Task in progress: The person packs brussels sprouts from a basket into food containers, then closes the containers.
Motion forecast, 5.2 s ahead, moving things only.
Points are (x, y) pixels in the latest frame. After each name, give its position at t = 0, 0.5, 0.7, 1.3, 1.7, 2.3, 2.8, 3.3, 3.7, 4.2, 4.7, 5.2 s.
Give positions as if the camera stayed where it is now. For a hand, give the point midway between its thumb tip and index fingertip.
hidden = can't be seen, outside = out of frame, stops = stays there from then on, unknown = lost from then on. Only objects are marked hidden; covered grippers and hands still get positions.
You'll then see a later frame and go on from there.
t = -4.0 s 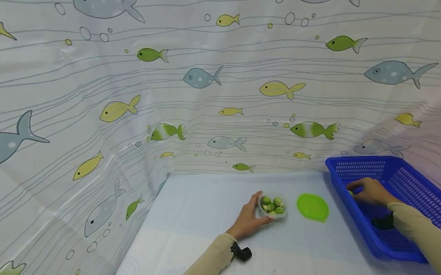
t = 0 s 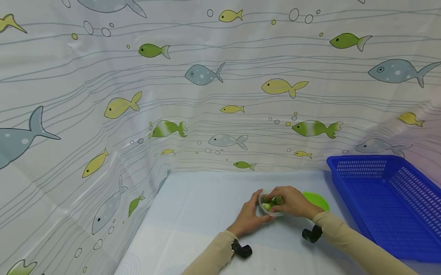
green plastic lid: (315, 204) (315, 204) (315, 204) (315, 204) (315, 204) (315, 204) (314, 206) (315, 206) (315, 204) (302, 198) (285, 195) (276, 200)
right hand: (264, 207) (263, 209) (263, 209) (265, 204) (280, 189) (299, 192) (310, 205) (310, 205) (311, 203) (297, 196) (282, 193) (273, 198)

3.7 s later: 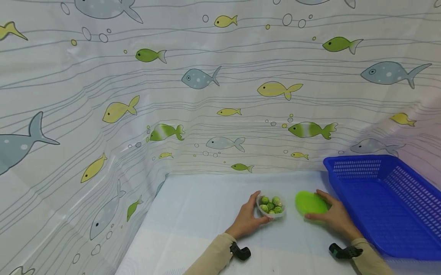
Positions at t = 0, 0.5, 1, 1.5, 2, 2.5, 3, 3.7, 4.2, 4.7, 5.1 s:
green plastic lid: (311, 204) (298, 197) (282, 195) (273, 200) stops
left hand: (263, 205) (263, 205) (263, 205) (264, 206) (262, 204) (262, 202) (259, 197) (259, 198) (260, 198) (259, 196) (257, 193)
right hand: (309, 204) (295, 196) (279, 194) (270, 199) (268, 203) (267, 204) (267, 204) (274, 200) stops

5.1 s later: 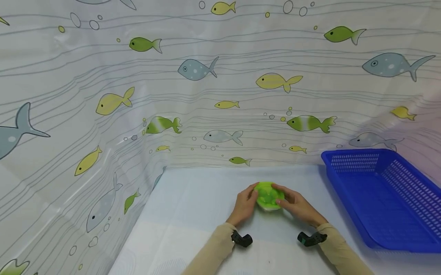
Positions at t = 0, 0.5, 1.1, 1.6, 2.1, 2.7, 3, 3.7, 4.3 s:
left hand: (255, 187) (251, 192) (254, 191) (257, 187) (256, 190) (255, 185) (257, 188) (264, 197) (264, 197)

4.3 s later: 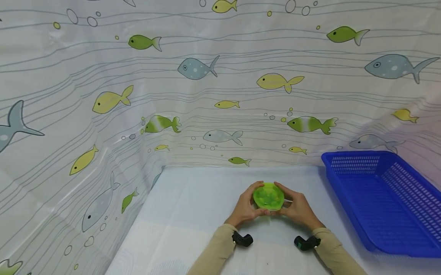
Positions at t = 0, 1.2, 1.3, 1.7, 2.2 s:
right hand: (270, 199) (273, 185) stops

